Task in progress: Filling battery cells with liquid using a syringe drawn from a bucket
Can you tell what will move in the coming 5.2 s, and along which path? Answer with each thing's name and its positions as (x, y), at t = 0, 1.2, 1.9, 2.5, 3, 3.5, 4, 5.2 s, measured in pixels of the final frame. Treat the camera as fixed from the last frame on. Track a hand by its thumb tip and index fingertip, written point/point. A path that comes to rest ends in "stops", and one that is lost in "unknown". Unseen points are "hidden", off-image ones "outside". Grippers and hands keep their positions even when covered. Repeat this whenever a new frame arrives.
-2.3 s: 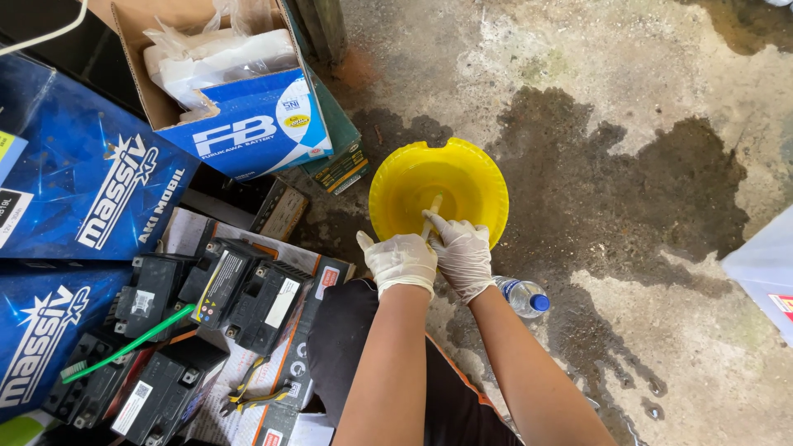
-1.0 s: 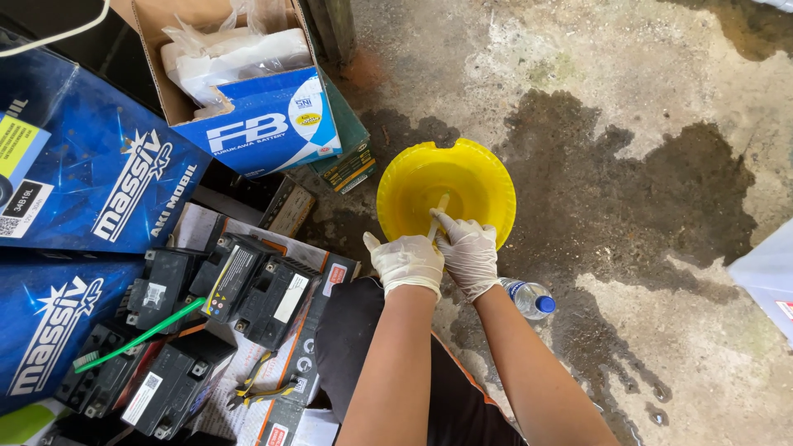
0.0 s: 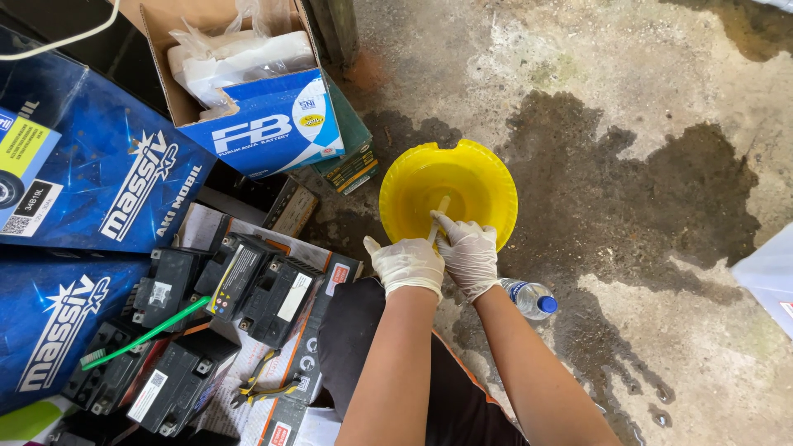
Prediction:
clear plastic syringe with needle: (437, 219) (440, 223) (434, 280) outside outside outside outside hidden
left hand: (432, 250)/(421, 264) (439, 252)/(430, 261) (377, 396)/(368, 360) outside outside outside outside outside
right hand: (440, 235)/(437, 220) (442, 234)/(436, 218) (440, 296)/(418, 287) outside outside outside outside unknown

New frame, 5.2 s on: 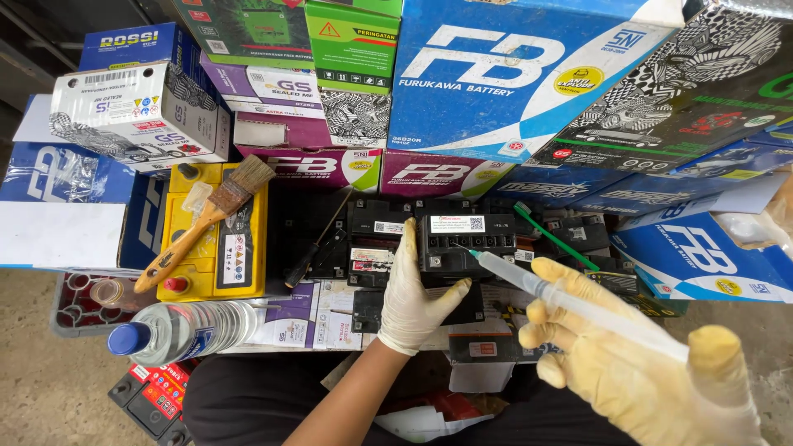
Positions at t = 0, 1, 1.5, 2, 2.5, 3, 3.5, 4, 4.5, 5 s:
clear plastic syringe with needle: (551, 295) (537, 256) (529, 258) (520, 257) (520, 257) (522, 255) (525, 246) (523, 228) (533, 185) (533, 178)
left hand: (465, 282)/(408, 225) (448, 299)/(414, 247) stops
right hand: (715, 332)/(527, 264) (671, 236)/(522, 238) (645, 240)/(514, 240) (638, 241)/(510, 237) (638, 240)/(510, 237) (636, 235)/(516, 236) (649, 220)/(517, 221) (530, 225)/(518, 185) (551, 163)/(567, 100) (571, 153)/(565, 95)

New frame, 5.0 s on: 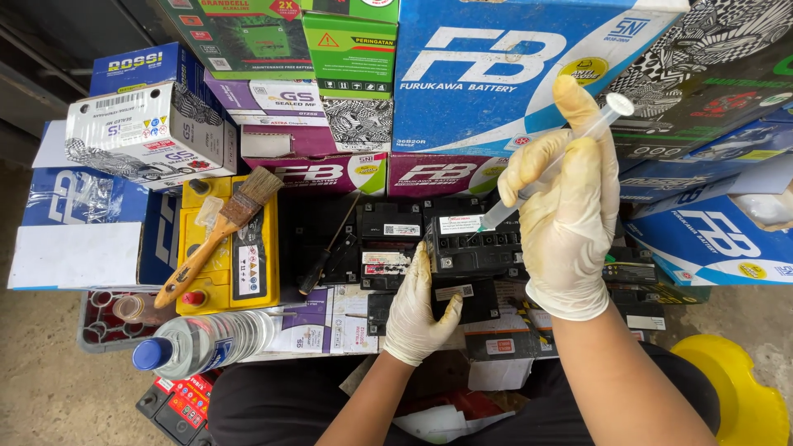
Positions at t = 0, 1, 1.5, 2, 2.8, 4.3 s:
clear plastic syringe with needle: (543, 173) (503, 176) (500, 175) (498, 173) (491, 162) (494, 172)
right hand: (580, 145)/(570, 87) (560, 73)/(510, 75) (554, 73)/(504, 71) (552, 75)/(500, 70) (516, 95)/(474, 87) (542, 80)/(488, 87)

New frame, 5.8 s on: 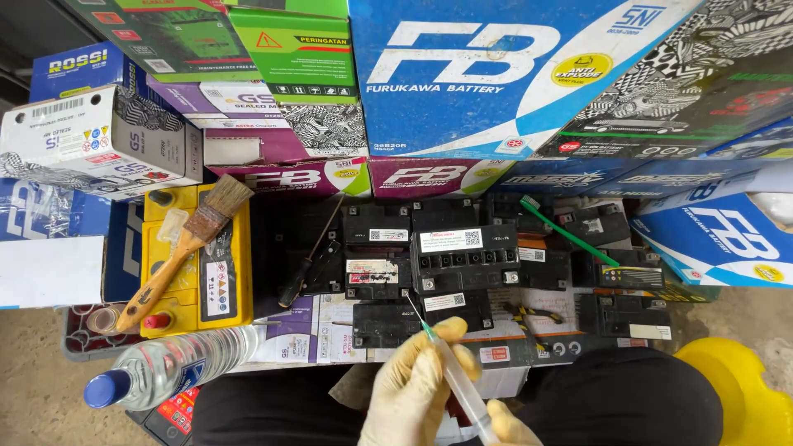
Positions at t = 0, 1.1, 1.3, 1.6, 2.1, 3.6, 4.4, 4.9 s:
clear plastic syringe with needle: (461, 382) (447, 375) (449, 376) (449, 375) (457, 373) (497, 368) (499, 365) (503, 362)
left hand: (431, 352)/(460, 325) (432, 322)/(452, 340) (434, 320)/(454, 344) (433, 319)/(454, 335) (422, 331)/(461, 324) (409, 306)/(399, 275) (412, 303)/(397, 267) (412, 304)/(394, 266)

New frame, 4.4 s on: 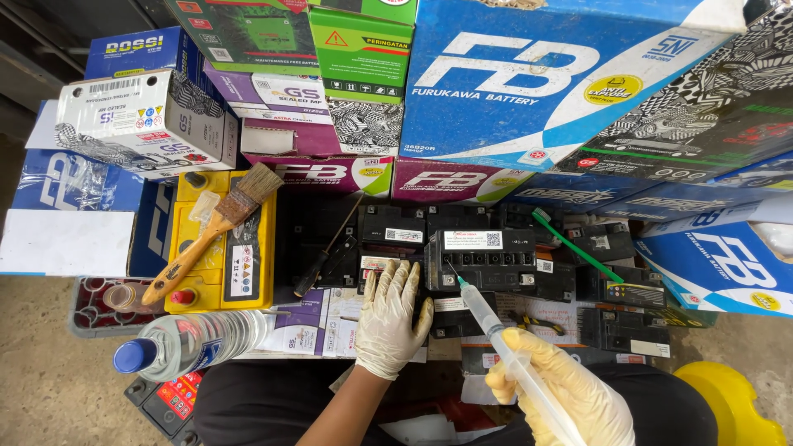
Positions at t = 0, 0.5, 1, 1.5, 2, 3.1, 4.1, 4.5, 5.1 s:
clear plastic syringe with needle: (515, 362) (519, 359) (519, 355) (521, 349) (525, 345) (520, 339) (508, 331) stops
right hand: (520, 335)/(505, 341) (527, 334)/(507, 333) (538, 332)/(510, 330) (559, 375)/(529, 325) (593, 414)/(531, 323) (590, 396)/(528, 325) (540, 375)/(521, 329) (553, 379)/(519, 330) (554, 376)/(521, 328)

